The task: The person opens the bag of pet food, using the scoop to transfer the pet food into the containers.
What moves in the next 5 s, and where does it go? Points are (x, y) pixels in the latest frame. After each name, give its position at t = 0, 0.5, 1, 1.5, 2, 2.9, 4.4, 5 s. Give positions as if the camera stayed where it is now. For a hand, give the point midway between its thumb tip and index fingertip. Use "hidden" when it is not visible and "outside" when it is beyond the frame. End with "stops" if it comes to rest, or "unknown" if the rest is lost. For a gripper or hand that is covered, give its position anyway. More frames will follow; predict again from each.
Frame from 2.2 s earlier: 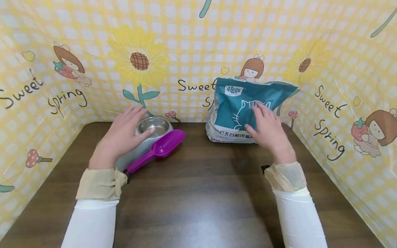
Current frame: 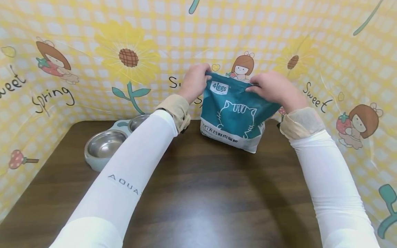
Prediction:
teal and white pet food bag: (236, 114) (233, 118) (235, 117) (237, 117) (245, 118) stops
left hand: (205, 76) (203, 76) (211, 82) (213, 101) (222, 103) (251, 99) (249, 100) (246, 99)
right hand: (244, 91) (236, 95) (247, 96) (249, 95) (253, 97) (249, 91) (252, 93) (261, 92)

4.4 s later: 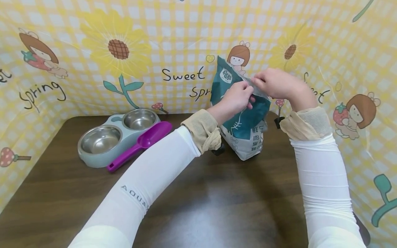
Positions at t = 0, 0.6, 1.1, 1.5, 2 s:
left hand: (245, 92) (241, 91) (236, 87) (233, 80) (231, 78)
right hand: (247, 85) (256, 84) (251, 83) (248, 75) (239, 76)

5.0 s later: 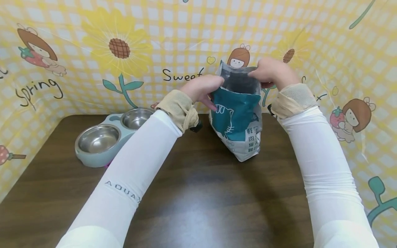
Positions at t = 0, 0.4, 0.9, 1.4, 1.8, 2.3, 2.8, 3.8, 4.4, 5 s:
teal and white pet food bag: (237, 112) (244, 113) (253, 116) (243, 121) (239, 123) (237, 123) (236, 125) (217, 121) (230, 120) (225, 123)
left hand: (215, 87) (221, 91) (224, 110) (214, 127) (208, 127) (205, 128) (203, 129) (180, 117) (198, 124) (197, 123)

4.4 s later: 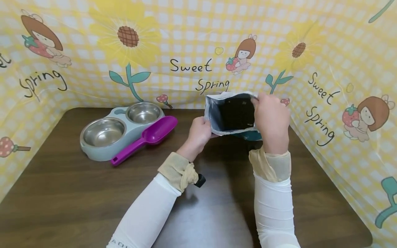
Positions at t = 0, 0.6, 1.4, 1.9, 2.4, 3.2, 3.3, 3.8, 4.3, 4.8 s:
teal and white pet food bag: (240, 116) (234, 119) (235, 123) stops
left hand: (206, 120) (205, 119) (200, 121) (201, 121) (200, 121) (201, 128) (201, 127) (184, 110) (143, 117) (139, 130)
right hand: (246, 105) (235, 120) (233, 126) (238, 132) stops

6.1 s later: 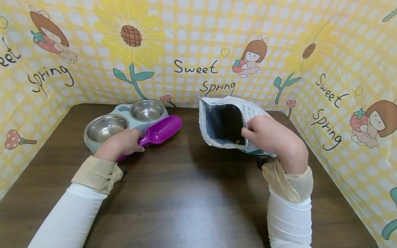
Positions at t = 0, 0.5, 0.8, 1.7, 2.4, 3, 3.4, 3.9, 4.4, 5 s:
purple plastic scoop: (151, 136) (151, 137) (151, 137) (149, 136) (149, 126) (155, 124) (169, 128) (197, 129) (208, 123) (212, 126)
left hand: (137, 148) (136, 148) (136, 148) (134, 144) (135, 136) (135, 137) (143, 142) (163, 140) (177, 132) (189, 131)

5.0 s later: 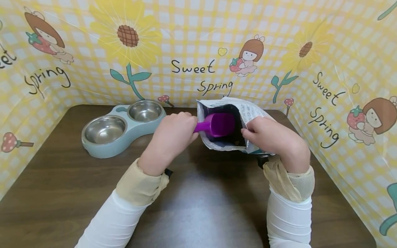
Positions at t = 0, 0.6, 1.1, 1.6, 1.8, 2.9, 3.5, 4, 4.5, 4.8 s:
purple plastic scoop: (208, 126) (210, 131) (209, 130) (211, 133) (211, 133) (219, 135) (209, 121) (201, 122) (194, 121) (187, 125)
left hand: (187, 131) (192, 133) (187, 127) (192, 134) (193, 136) (203, 139) (189, 128) (176, 127) (168, 127) (159, 129)

